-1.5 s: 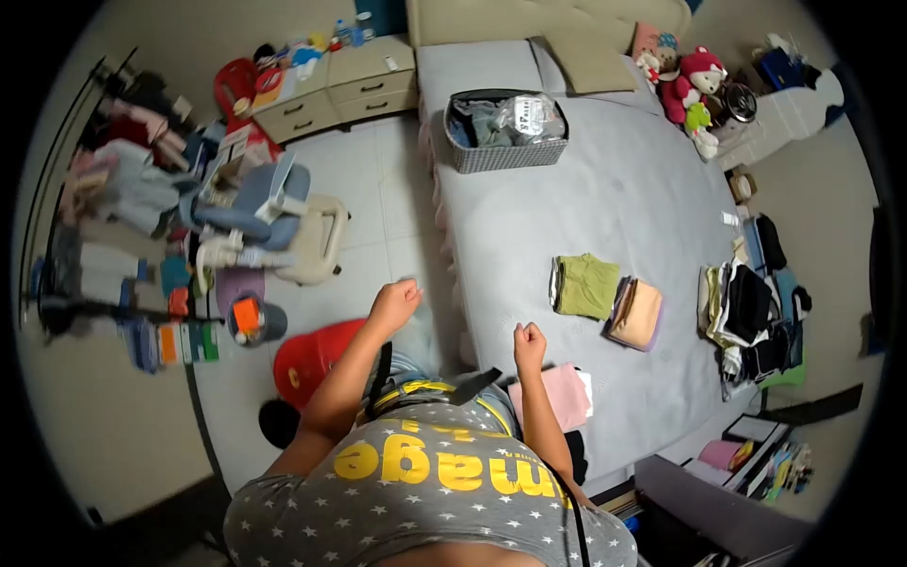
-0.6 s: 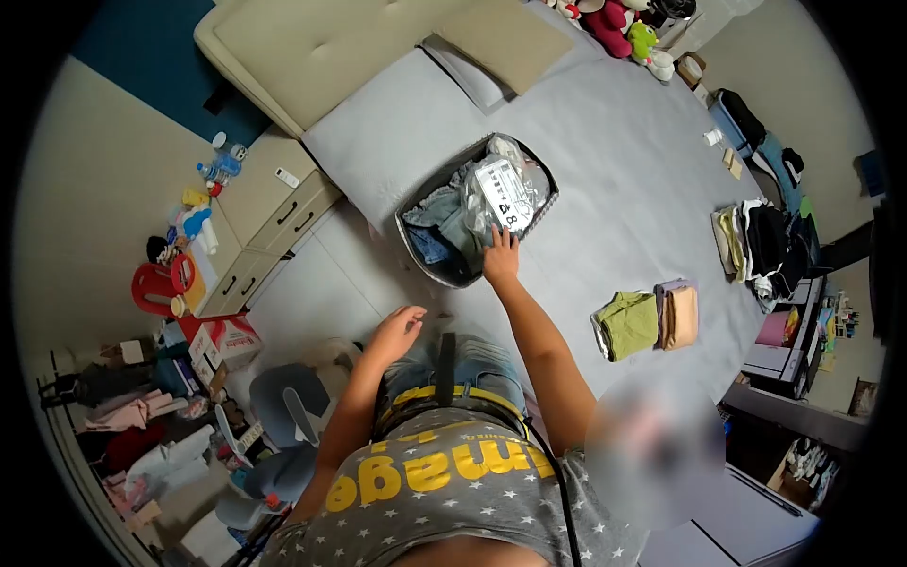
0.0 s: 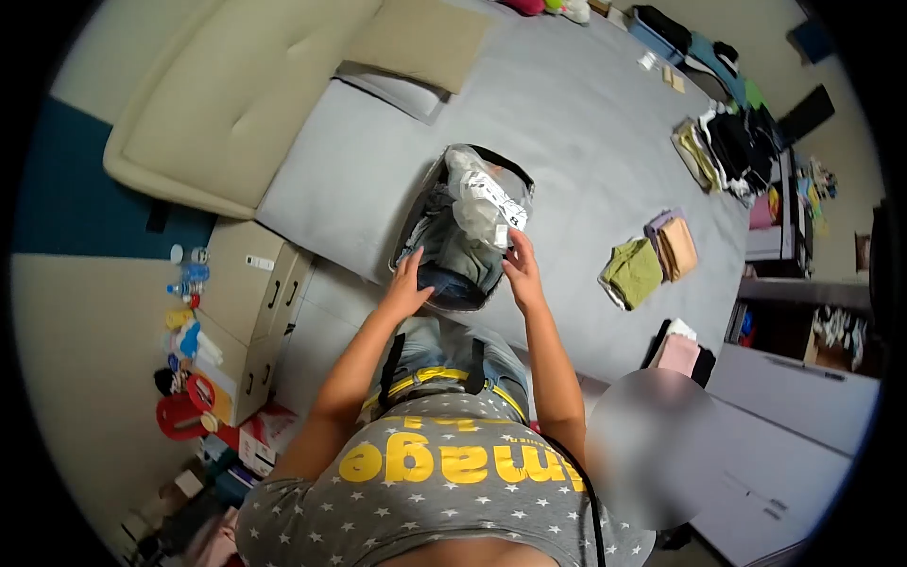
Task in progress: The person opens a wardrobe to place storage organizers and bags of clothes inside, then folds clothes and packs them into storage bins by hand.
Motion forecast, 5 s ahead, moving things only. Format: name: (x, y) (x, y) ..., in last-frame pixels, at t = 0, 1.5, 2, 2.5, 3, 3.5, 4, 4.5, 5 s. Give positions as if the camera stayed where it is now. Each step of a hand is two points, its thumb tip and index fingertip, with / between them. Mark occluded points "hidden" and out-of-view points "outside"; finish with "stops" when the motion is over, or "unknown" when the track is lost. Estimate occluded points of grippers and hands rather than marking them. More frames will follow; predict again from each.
clear plastic bag with white handles: (486, 203) (484, 224) (480, 240) (477, 234) (469, 262) (471, 257) (463, 252) (457, 248) (449, 255)
left hand: (430, 289)/(422, 251) (419, 203)/(422, 185) (354, 191)/(371, 184) (356, 178)/(363, 169) (361, 238)/(363, 226) (383, 233)/(391, 207) (386, 223)/(380, 237) (370, 244)/(369, 260) (425, 249)/(438, 246)
right hand: (503, 265)/(510, 232) (572, 226)/(562, 226) (605, 263)/(610, 253) (608, 259)/(609, 235) (588, 312)/(588, 286) (556, 278)/(575, 250) (541, 272)/(538, 287) (473, 233)/(489, 206) (461, 268)/(477, 258)

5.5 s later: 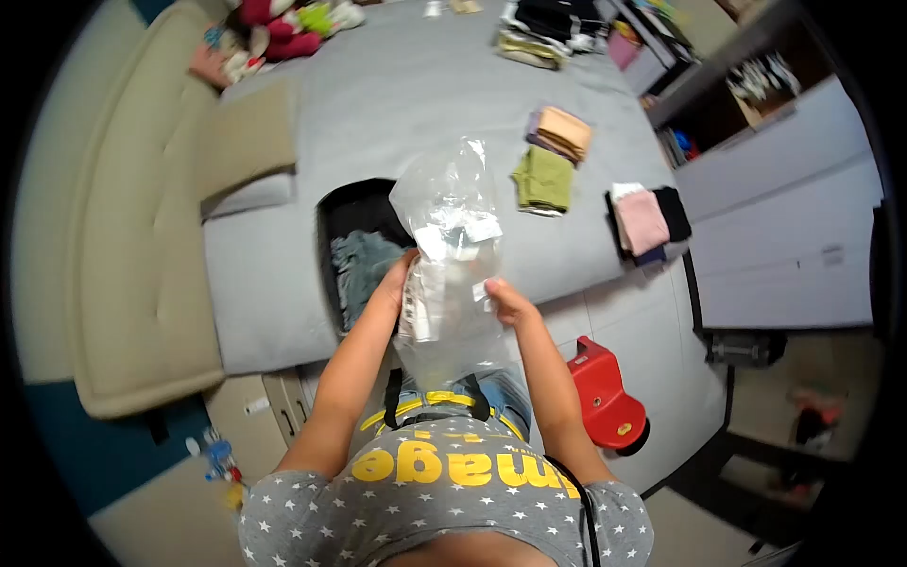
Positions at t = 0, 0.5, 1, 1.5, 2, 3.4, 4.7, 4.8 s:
clear plastic bag with white handles: (448, 262) (670, 319) (726, 316) (764, 285) (777, 248) (752, 104) (802, 55) (799, 57)
left hand: (421, 248)/(442, 253) (662, 258)/(652, 266) (730, 270)/(722, 269) (769, 261)/(776, 258) (777, 219)/(778, 222) (745, 79)/(741, 78) (800, 60)/(803, 56) (798, 63)/(801, 58)
right hand: (481, 285)/(474, 276) (675, 351)/(668, 336) (741, 338)/(731, 328) (771, 294)/(763, 292) (786, 250)/(779, 245) (758, 115)/(753, 107) (805, 62)/(808, 65) (800, 64)/(800, 66)

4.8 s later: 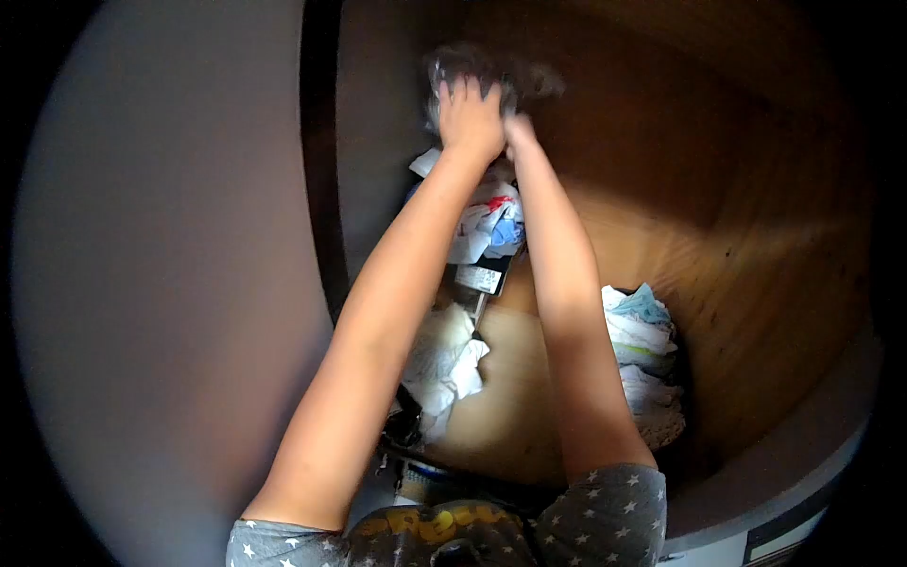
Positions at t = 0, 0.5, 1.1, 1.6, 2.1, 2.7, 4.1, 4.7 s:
clear plastic bag with white handles: (479, 82) (473, 127) (486, 150) (486, 150) hidden hidden hidden hidden
left hand: (497, 115)/(493, 80) (468, 178)/(467, 149) (475, 253)/(463, 231) outside outside unknown
right hand: (497, 101)/(501, 104) (467, 141)/(481, 118) (510, 209)/(517, 192) outside unknown

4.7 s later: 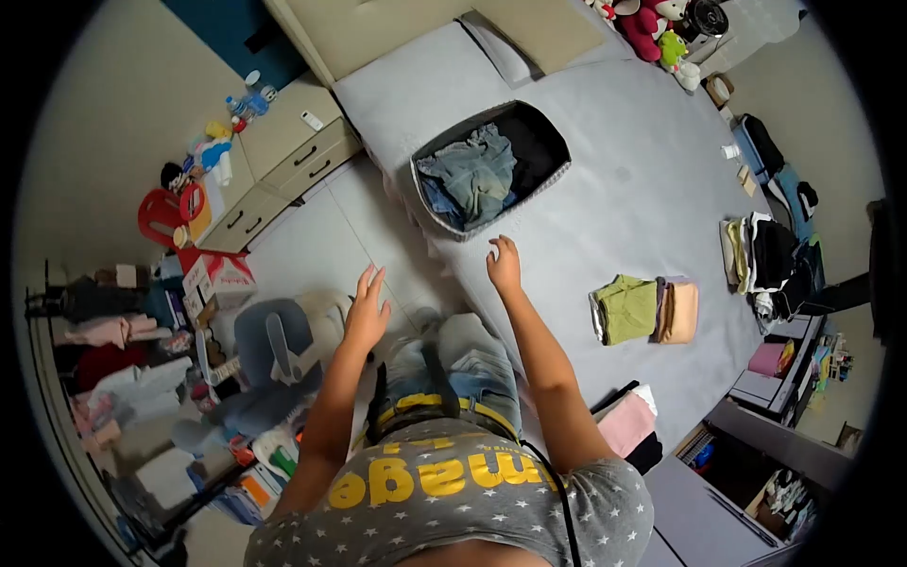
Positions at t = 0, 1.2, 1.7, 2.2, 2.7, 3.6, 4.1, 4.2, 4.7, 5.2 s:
faded light blue jeans: (472, 173) (431, 169) (460, 222) (473, 203) (516, 193) (552, 293) (538, 302) stops
left hand: (387, 302)/(384, 271) (397, 189)/(389, 145) (435, 193)/(444, 185) (448, 134)/(458, 120) (431, 117)/(473, 112) (563, 251)/(573, 254) (526, 266)/(531, 256) (554, 281)/(565, 269) (547, 295)/(560, 278) (489, 182)/(495, 173)
right hand: (489, 256)/(491, 242) (405, 181)/(419, 159) (481, 235)/(493, 226) (505, 215)/(525, 205) (564, 232)/(574, 220) (598, 300)/(608, 293) (574, 324)/(595, 323) (580, 304)/(596, 296) (559, 303)/(573, 296) (546, 242)/(553, 233)

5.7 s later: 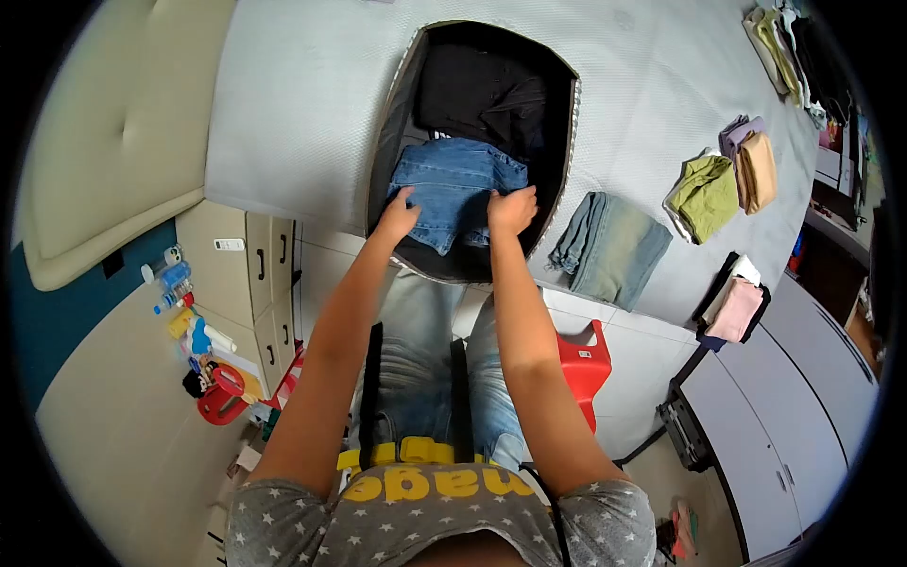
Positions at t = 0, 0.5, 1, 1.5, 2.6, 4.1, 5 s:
darker blue jeans: (453, 191) (408, 256) (622, 313) (610, 256) stops
folded black trousers bundle: (479, 96) (479, 96) (479, 96) (479, 96) (479, 96) (483, 118) (492, 248)
left hand: (418, 208)/(412, 189) (344, 197)/(399, 192) (586, 268)/(598, 217) (588, 246)/(566, 221) (431, 167)/(416, 148) (452, 109)/(429, 90) (426, 268)/(420, 230)
right hand: (496, 193)/(528, 190) (418, 339)/(420, 331) (639, 407)/(644, 419) (619, 339)/(615, 332) (493, 123)/(492, 136) (509, 140)/(543, 140) (537, 303)/(560, 255)

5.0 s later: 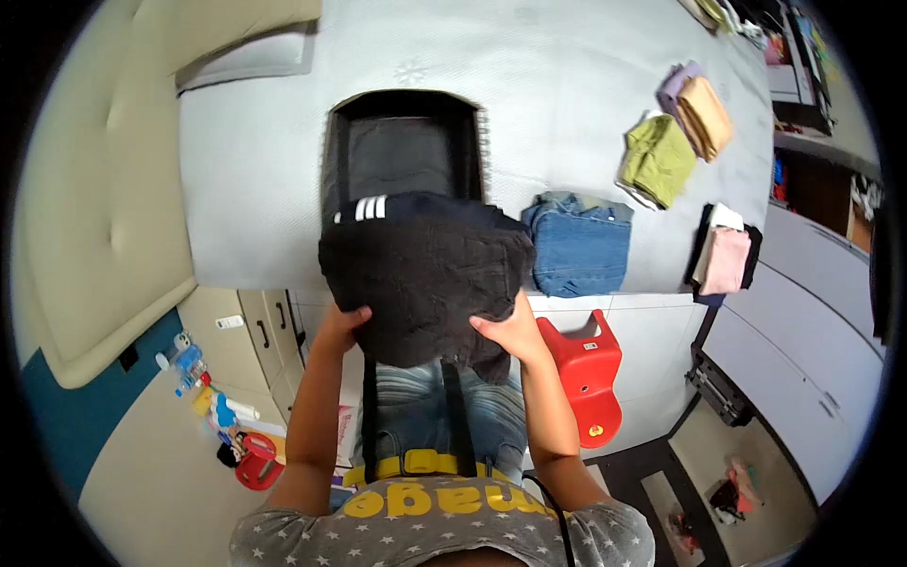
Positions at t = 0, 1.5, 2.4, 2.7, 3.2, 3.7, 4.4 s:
folded black trousers bundle: (425, 281) (604, 250) stops
left hand: (371, 312)/(368, 279) (699, 336)/(697, 328) (844, 286)/(851, 281) (850, 276)/(858, 268) (850, 236)/(856, 227) unknown
right hand: (470, 321)/(487, 271) (702, 372)/(700, 381) (812, 333)/(811, 339) (828, 300)/(829, 301) (837, 242)/(840, 235) (841, 210)/(843, 201) (833, 186)/(832, 180)

